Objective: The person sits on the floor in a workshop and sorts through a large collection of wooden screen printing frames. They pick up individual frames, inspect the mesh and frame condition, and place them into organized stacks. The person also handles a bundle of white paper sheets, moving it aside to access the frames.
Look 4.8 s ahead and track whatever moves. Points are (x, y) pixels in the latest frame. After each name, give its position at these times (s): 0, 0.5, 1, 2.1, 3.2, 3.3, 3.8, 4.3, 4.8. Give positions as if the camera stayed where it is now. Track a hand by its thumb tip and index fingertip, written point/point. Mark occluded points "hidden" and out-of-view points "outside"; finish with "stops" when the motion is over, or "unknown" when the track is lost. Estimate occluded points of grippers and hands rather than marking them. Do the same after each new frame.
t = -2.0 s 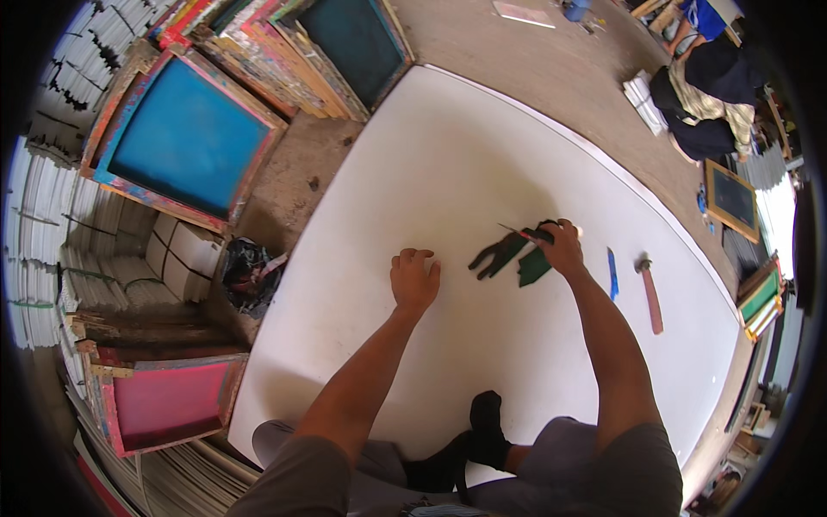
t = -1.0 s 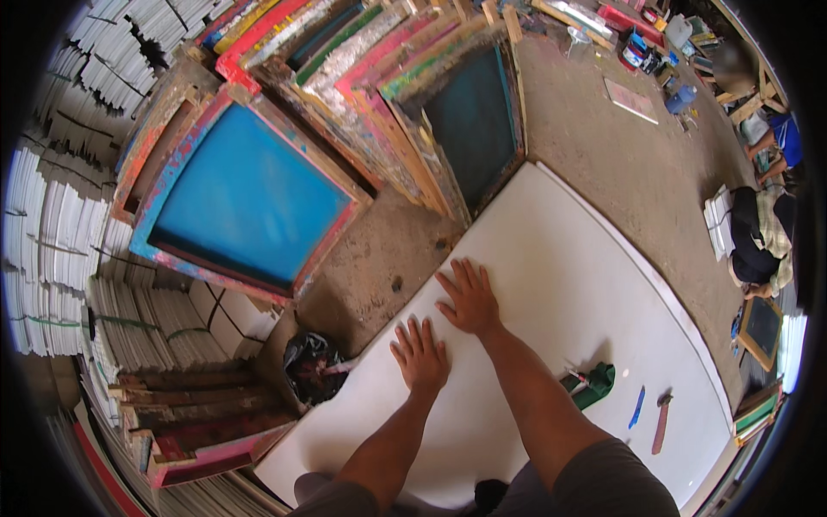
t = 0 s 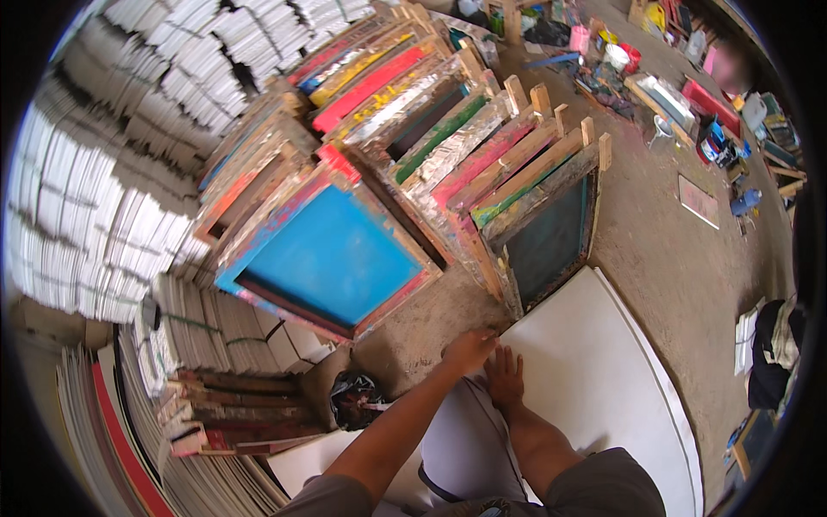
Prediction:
dark teal mesh screen frame: (548, 240) (548, 240) (538, 230) (514, 254) (314, 448) (309, 449) (235, 439) (251, 450) (256, 442)
left hand: (496, 341)/(491, 335) (476, 315)/(462, 299) (483, 218)/(456, 220) (362, 281)/(381, 281) (260, 483)/(255, 434) (258, 483)/(253, 434) (244, 456)/(229, 447) (256, 463)/(255, 461) (257, 452)/(255, 449)
right hand: (478, 378)/(486, 355) (503, 310)/(523, 288) (589, 188)/(593, 174) (587, 199)/(576, 188) (537, 299)/(496, 261) (527, 306)/(488, 267) (299, 418)/(292, 391) (275, 439)/(273, 426) (288, 433)/(290, 424)

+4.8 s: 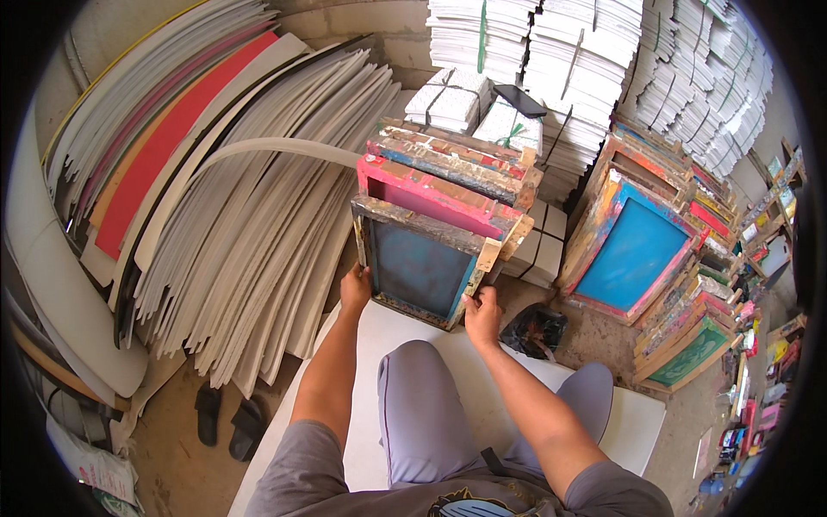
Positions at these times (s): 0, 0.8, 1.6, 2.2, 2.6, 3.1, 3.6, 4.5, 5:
dark teal mesh screen frame: (419, 265) (422, 228) stops
green screen frame with printed design: (689, 354) (689, 354) (689, 354) (684, 354) (700, 367) (687, 307) (485, 280) (413, 278) (405, 277)
left hand: (368, 266)/(362, 262) (424, 276)/(416, 274) (646, 338)/(639, 334) (673, 355)/(672, 342) (678, 362)/(682, 342) (689, 258)/(682, 226) (406, 210)/(388, 199) (366, 245)/(351, 223) (477, 300)/(451, 289)
right hand: (465, 295)/(479, 293) (473, 294)/(485, 287) (668, 343)/(679, 349) (648, 364)/(654, 361) (683, 397)/(694, 398) (685, 350)/(696, 340) (522, 319)/(540, 306) (447, 320)/(465, 317) (488, 310)/(499, 302)

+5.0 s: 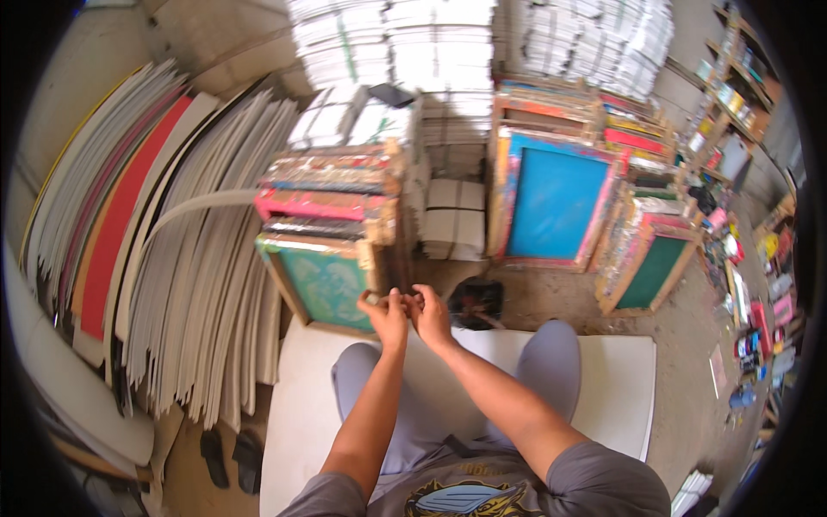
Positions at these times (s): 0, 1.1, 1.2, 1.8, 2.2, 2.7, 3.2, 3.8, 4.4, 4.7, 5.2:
plain green mesh screen frame: (653, 271) (654, 263) (648, 268) (615, 272) (632, 238) (592, 232) (336, 278) (322, 305) stops
left hand: (394, 290)/(370, 287) (629, 268)/(620, 251) (624, 267)/(615, 252) (598, 260)/(593, 251) (576, 195)/(571, 202) (503, 163)/(483, 179) (244, 243)/(241, 238) (266, 284)/(267, 280) (330, 298)/(318, 295) (500, 288)/(495, 287) (588, 292)/(580, 291)
right hand: (408, 297)/(417, 287) (619, 270)/(622, 267) (609, 275)/(614, 273) (643, 284)/(652, 277) (672, 258)/(676, 244) (657, 247)/(658, 229) (420, 291)/(428, 273) (380, 315)/(390, 311) (398, 310)/(414, 292) (500, 286)/(512, 274) (605, 273)/(617, 268)

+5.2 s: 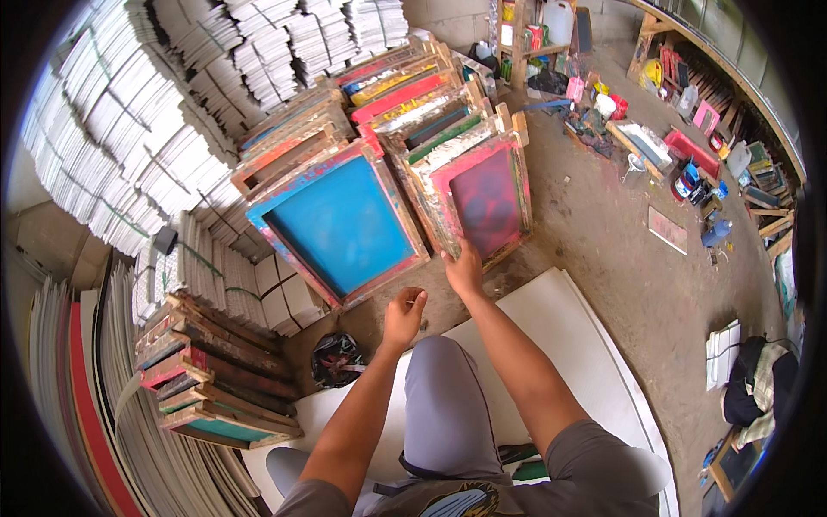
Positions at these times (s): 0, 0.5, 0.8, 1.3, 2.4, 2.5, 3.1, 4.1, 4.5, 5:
large bright blue screen frame: (340, 226) (340, 226) (340, 226) (341, 229) (296, 202) (289, 203) (181, 357) (232, 427) stops
left hand: (424, 293)/(420, 293) (429, 292)/(428, 293) (384, 284)/(379, 284) (287, 250)/(273, 243) (197, 232)/(190, 218) (194, 246)/(177, 225) (147, 430)/(103, 401) (196, 436)/(188, 433) (201, 432)/(184, 433) (229, 429)/(220, 429)
right hand: (445, 252)/(459, 236) (451, 262)/(465, 239) (439, 250)/(450, 231) (386, 215)/(406, 181) (410, 136)/(422, 97) (410, 142)/(424, 102) (283, 269)/(289, 228) (271, 424)/(272, 410) (268, 423)/(268, 408) (270, 431)/(267, 399)

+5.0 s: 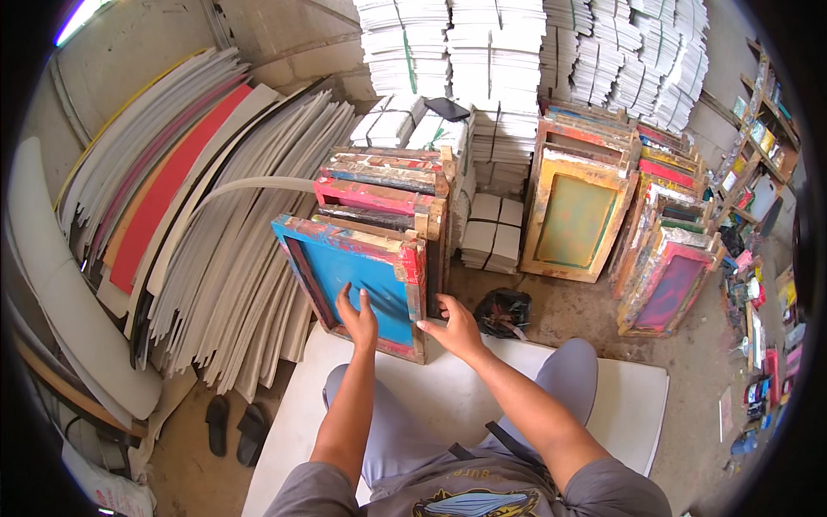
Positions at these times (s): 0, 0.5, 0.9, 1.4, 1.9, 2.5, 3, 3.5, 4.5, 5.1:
green screen frame with printed design: (362, 226) (362, 226) (362, 226) (362, 226) (362, 226) (362, 226) (362, 226) (362, 226) (362, 226) (376, 284)
plain green mesh screen frame: (360, 234) (360, 234) (360, 234) (360, 234) (360, 234) (360, 234) (360, 234) (360, 234) (360, 234) (353, 305)
large bright blue screen frame: (355, 287) (356, 293) (378, 292) (436, 270) (461, 277) (451, 282) (472, 315) (523, 273) (522, 283) (503, 285)
left hand: (361, 291)/(346, 284) (292, 260)/(283, 254) (290, 255)/(286, 252) (321, 209)/(310, 195) (325, 227)/(313, 196) (318, 244)/(307, 213) (363, 303)/(360, 280) (390, 229)/(382, 215) (385, 270)/(378, 234) (372, 280)/(369, 245)
right hand: (421, 322)/(439, 296) (410, 302)/(420, 287) (459, 272)/(467, 254) (568, 206)/(554, 218) (619, 217)/(602, 241) (610, 229)/(592, 247) (560, 329)/(568, 300) (621, 287)/(620, 271) (611, 271)/(612, 256) (567, 285)/(576, 285)

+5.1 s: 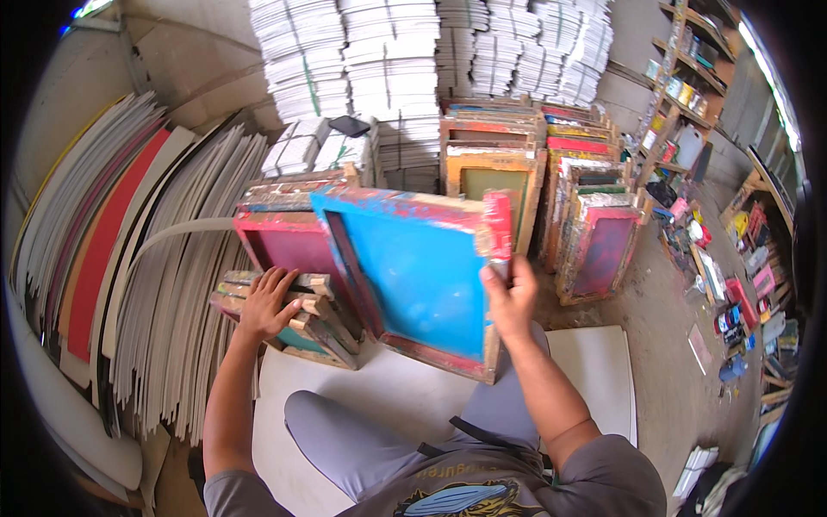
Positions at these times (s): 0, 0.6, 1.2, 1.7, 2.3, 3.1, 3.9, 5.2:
dark teal mesh screen frame: (304, 286) (304, 286) (304, 286) (291, 309) (285, 313) (287, 308) (281, 299) (333, 275)
green screen frame with printed design: (306, 306) (308, 315) (305, 325) (295, 330) (282, 338) (283, 331) (275, 318) (333, 292)
plain green mesh screen frame: (289, 331) (340, 319) (335, 322) (283, 325) (269, 331) (270, 322) (249, 326) (318, 350)
large bright blue screen frame: (417, 282) (386, 242) (371, 239) (340, 251) (296, 258) stops
left hand: (300, 303)/(292, 270) (290, 312)/(283, 278) (289, 326)/(279, 290) (297, 336)/(284, 299) (298, 361)/(282, 320) (302, 352)/(286, 311) (229, 321)/(213, 291) (259, 322)/(283, 316)
right hand: (480, 269)/(491, 267) (425, 295)/(447, 278) (414, 296)/(434, 279) (408, 259)/(418, 251) (342, 263)/(355, 253) (351, 287)/(377, 263) (321, 356)/(324, 315) (397, 336)/(410, 280)

